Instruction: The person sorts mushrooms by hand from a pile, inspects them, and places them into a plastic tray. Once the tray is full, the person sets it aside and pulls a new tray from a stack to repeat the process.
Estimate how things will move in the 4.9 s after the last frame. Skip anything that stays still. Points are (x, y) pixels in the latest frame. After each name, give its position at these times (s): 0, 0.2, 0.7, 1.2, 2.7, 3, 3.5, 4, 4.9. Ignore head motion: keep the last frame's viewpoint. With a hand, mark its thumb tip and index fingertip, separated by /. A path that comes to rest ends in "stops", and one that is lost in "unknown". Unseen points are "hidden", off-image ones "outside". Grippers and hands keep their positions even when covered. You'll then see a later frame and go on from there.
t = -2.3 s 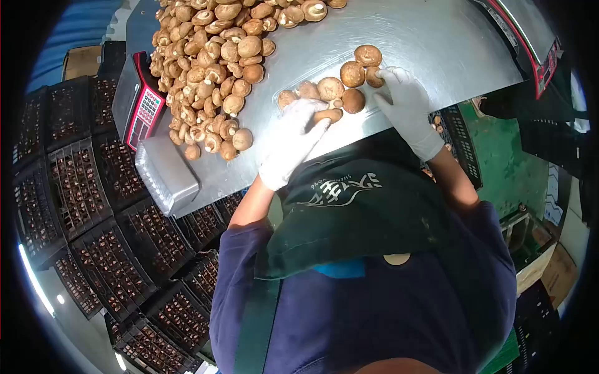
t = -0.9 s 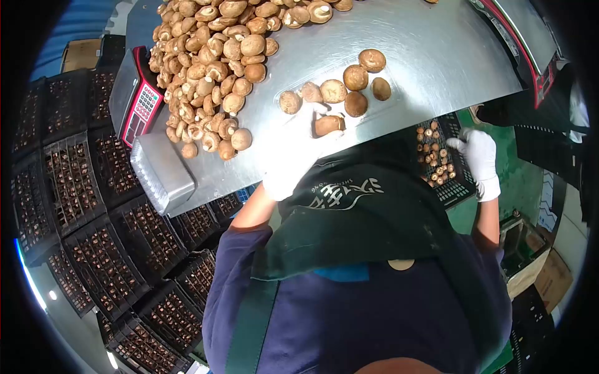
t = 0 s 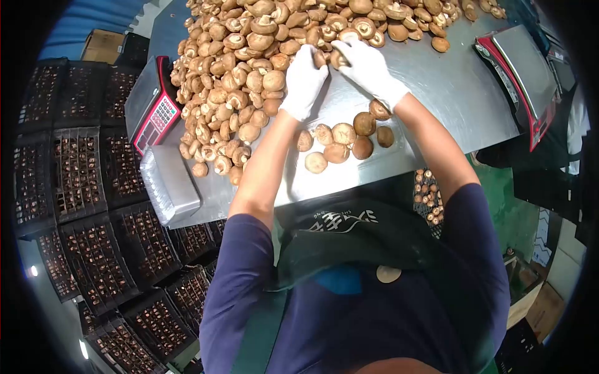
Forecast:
clear plastic tray: (344, 142) (344, 142) (344, 142) (344, 142) (360, 132) (458, 90) (530, 71) (529, 65) (529, 65)
brown mushroom: (337, 152) (337, 152) (337, 152) (337, 152) (351, 145) (454, 99) hidden hidden hidden
small brown mushroom: (385, 137) (385, 137) (385, 137) (385, 137) (401, 132) hidden hidden hidden hidden
brown mushroom: (318, 59) (307, 69) (309, 141) (321, 152) (331, 147) (434, 91) (520, 62) (531, 65) hidden
large brown mushroom: (338, 59) (332, 64) (396, 110) (391, 124) (401, 117) (502, 89) hidden hidden hidden
left hand: (324, 64)/(314, 51) (303, 75)/(300, 62) (313, 153)/(310, 130) (324, 164)/(315, 141) (308, 154)/(307, 147) (407, 95)/(401, 81) (507, 64)/(504, 57) (376, 84)/(387, 67) (233, 118)/(227, 109)
right hand: (341, 64)/(335, 42) (336, 71)/(327, 51) (393, 122)/(401, 99) (385, 139)/(399, 117) (413, 131)/(411, 119) (509, 105)/(506, 94) (553, 91)/(550, 86) (473, 86)/(469, 78) (344, 111)/(336, 86)

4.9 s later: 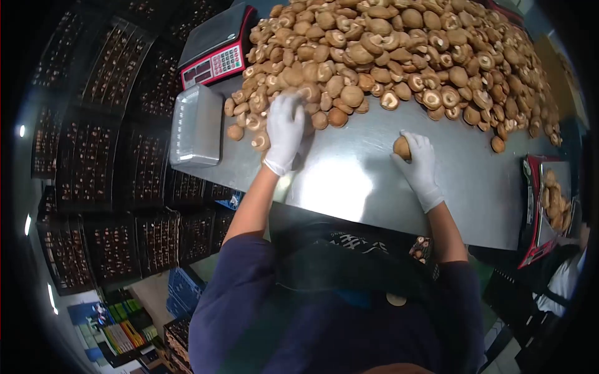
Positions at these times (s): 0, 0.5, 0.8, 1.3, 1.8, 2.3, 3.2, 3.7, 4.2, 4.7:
clear plastic tray: hidden hidden (187, 110) (371, 173) stops
olive-brown mushroom: (402, 148) (411, 138) (419, 136) (407, 167) (391, 184) stops
tan mushroom: hidden hidden hidden hidden (356, 97) (344, 168) stops
reddish-brown mushroom: (389, 100) (389, 100) (389, 100) (389, 100) (389, 100) (379, 131) (366, 180) stops
small brown mushroom: hidden hidden hidden hidden hidden hidden hidden (387, 107) (394, 150) (387, 161)
dark brown mushroom: hidden hidden hidden hidden hidden hidden hidden (438, 113) (424, 159) (412, 175)
left hand: (301, 107)/(301, 96) (196, 128)/(194, 127) (198, 125)/(192, 121) (362, 208)/(369, 199) (358, 104)/(353, 86) (352, 147)/(353, 133) (374, 103)/(374, 95) (379, 101)/(387, 102) (394, 153)/(397, 146) (388, 93)/(390, 74)
right hand: (395, 157)/(402, 133) (421, 130)/(404, 125) (436, 129)/(406, 125) (395, 175)/(408, 155) (393, 134)/(401, 110) (378, 139)/(378, 130) (429, 254)/(440, 230) (439, 119)/(445, 100) (430, 156)/(431, 151) (424, 162)/(424, 157)

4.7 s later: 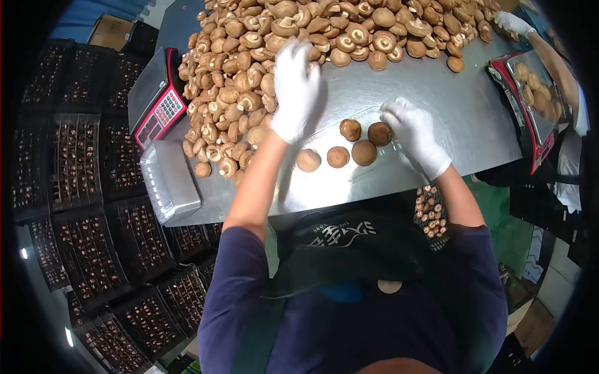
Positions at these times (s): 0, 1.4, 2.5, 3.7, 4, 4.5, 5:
tan mushroom: hidden (328, 145) (327, 178) stops
large tan mushroom: hidden (334, 105) (327, 144) stops
brown mushroom: hidden hidden (361, 84) (385, 152) stops
reddish-brown mushroom: hidden hidden (290, 100) (306, 176) stops
reddish-brown mushroom: hidden hidden hidden (310, 121) (310, 121) (334, 133) (346, 141)
left hand: (318, 66)/(310, 48) (337, 114)/(326, 103) (298, 108)/(288, 100) (312, 189)/(299, 177) (308, 145)/(296, 137) (341, 140)/(334, 123) (286, 156)/(283, 142)
right hand: (386, 115)/(385, 110) (372, 135)/(375, 114) (356, 103)/(355, 79) (392, 161)/(395, 145) (402, 151)/(404, 138) (410, 148)/(412, 137) (404, 141)/(400, 132)

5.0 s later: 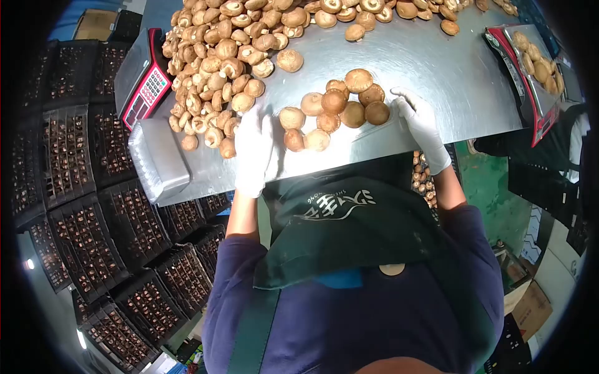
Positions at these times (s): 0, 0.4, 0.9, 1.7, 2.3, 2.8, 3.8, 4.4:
clear plastic tray: (335, 116) (346, 110) (440, 92) (456, 93) (432, 90) stops
olive-brown mushroom: (353, 114) (363, 110) (456, 99) (476, 102) (456, 99) stops
tan mushroom: (292, 118) (309, 111) (416, 73) (438, 71) (408, 68) stops
reddish-brown mushroom: (328, 122) (340, 118) (435, 94) (456, 94) (434, 92) stops
small brown mushroom: (337, 88) (351, 85) (453, 71) (474, 76) (453, 71) stops
dark brown mushroom: (372, 95) (385, 93) (474, 92) (492, 98) (470, 94) stops
large tan mushroom: (358, 80) (371, 77) (468, 75) (489, 83) (468, 77) stops
tan mushroom: (317, 140) (329, 136) (423, 104) (445, 101) (422, 100) stops
large tan mushroom: (313, 104) (326, 99) (433, 72) (456, 74) (432, 70) stops
brown mushroom: (377, 113) (387, 111) (472, 108) (491, 114) (474, 110) stops
reddish-brown mushroom: (294, 140) (308, 134) (407, 93) (431, 88) (403, 87) stops
reddish-brown mushroom: (334, 101) (344, 97) (448, 79) (472, 84) (451, 80) stops
orange-brown mushroom: (449, 27) (449, 27) (449, 27) (449, 27) (450, 26) (489, 128) (507, 43) (566, 93)
left hand: (270, 119)/(267, 105) (289, 125)/(289, 120) (384, 81)/(384, 75) (411, 74)/(412, 69) (387, 73)/(386, 67) (369, 75)/(369, 68) (347, 77)/(349, 68) (335, 80)/(337, 72)
right hand: (397, 102)/(393, 92) (405, 101)/(403, 96) (482, 104)/(478, 101) (496, 115)/(492, 108) (447, 31)/(457, 30) (490, 137)/(494, 115) (518, 55)/(510, 32) (573, 104)/(560, 82)

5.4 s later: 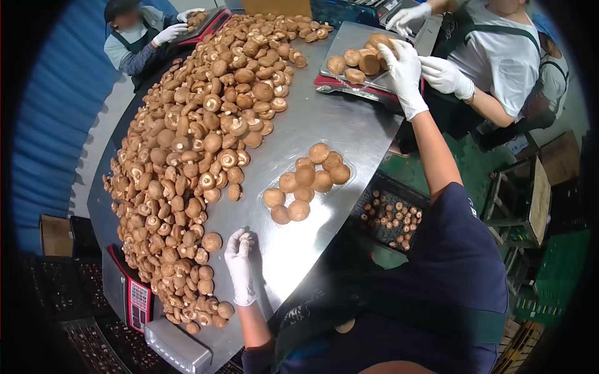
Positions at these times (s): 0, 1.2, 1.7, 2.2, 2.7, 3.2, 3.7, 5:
clear plastic tray: (307, 183) (317, 167) (350, 81) (366, 57) stops
olive-brown mushroom: (321, 180) (334, 165) (368, 79) hidden hidden hidden hidden hidden
tan mushroom: (273, 197) (280, 176) (313, 74) hidden hidden hidden hidden hidden
reddish-brown mushroom: (303, 193) (313, 175) (345, 83) hidden hidden hidden hidden hidden
small brown mushroom: (304, 164) (316, 144) hidden hidden hidden hidden hidden hidden
dark brown mushroom: (332, 161) (346, 144) (383, 69) hidden hidden hidden hidden hidden
large tan mushroom: (318, 152) (334, 134) (375, 57) hidden hidden hidden hidden hidden
tan mushroom: (299, 210) (307, 192) (334, 92) hidden hidden hidden hidden hidden
large tan mushroom: (288, 181) (298, 161) (333, 67) hidden hidden hidden hidden hidden
brown mushroom: (340, 174) (354, 159) (387, 80) hidden hidden hidden hidden hidden
reddish-brown mushroom: (280, 214) (286, 195) (313, 92) hidden hidden hidden hidden hidden
reddish-brown mushroom: (305, 175) (318, 156) (355, 63) hidden hidden hidden hidden hidden
brown mushroom: hidden (375, 155) (411, 87) (416, 130) (350, 161) (368, 130) (368, 42) hidden
brown mushroom with white stem: hidden hidden hidden hidden (237, 151) (246, 175) (254, 228) (306, 217)
left hand: (246, 237)/(246, 229) (271, 190)/(271, 195) (300, 82)/(300, 87) (298, 94)/(298, 93) (242, 154)/(236, 142) (258, 176)/(244, 162) (241, 216)/(252, 213) (139, 322)/(137, 323)
right hand: (380, 47)/(390, 42) (365, 150)/(365, 151) (399, 77)/(398, 81) (412, 114)/(407, 110) (347, 158)/(341, 150) (372, 124)/(364, 119) (370, 44)/(371, 32) (301, 216)/(299, 222)

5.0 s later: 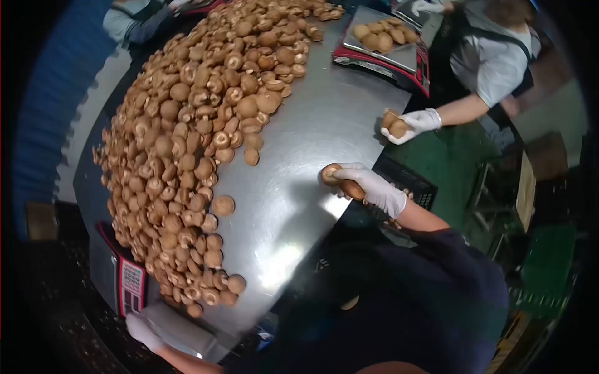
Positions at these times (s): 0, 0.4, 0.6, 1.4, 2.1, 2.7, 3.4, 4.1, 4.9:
brown mushroom with white stem: (331, 174) (282, 209) (293, 207) (333, 124) (294, 166) (266, 198) hidden hidden hidden
dark brown mushroom: (352, 189) (308, 222) (316, 219) (353, 142) (279, 184) stops
olive-brown mushroom: hidden hidden hidden (254, 143) (254, 143) (254, 143) (297, 169) stops
small tan mushroom: (251, 156) (251, 156) (251, 156) (251, 156) (251, 156) (250, 154) (267, 167) hidden hidden
large brown mushroom: hidden hidden hidden hidden (266, 106) (266, 106) (266, 106) (260, 105) (311, 157)
orange-brown mushroom: hidden hidden hidden hidden hidden hidden (255, 141) (256, 130) (286, 140)
left hand: (134, 308)/(132, 311) (166, 330)/(168, 332) (165, 330)/(167, 334) (299, 210)/(294, 209) (275, 196)/(259, 176) (257, 160)/(240, 154) (278, 176)/(260, 160) (258, 134)/(250, 128) (287, 144)/(279, 131)
right hand: (333, 169)/(328, 177) (285, 213)/(289, 217) (295, 210)/(293, 214) (342, 118)/(328, 125) (293, 186)/(277, 168) (277, 148)/(268, 135) (308, 173)/(291, 159) (266, 115)/(258, 93) (321, 161)/(311, 147)

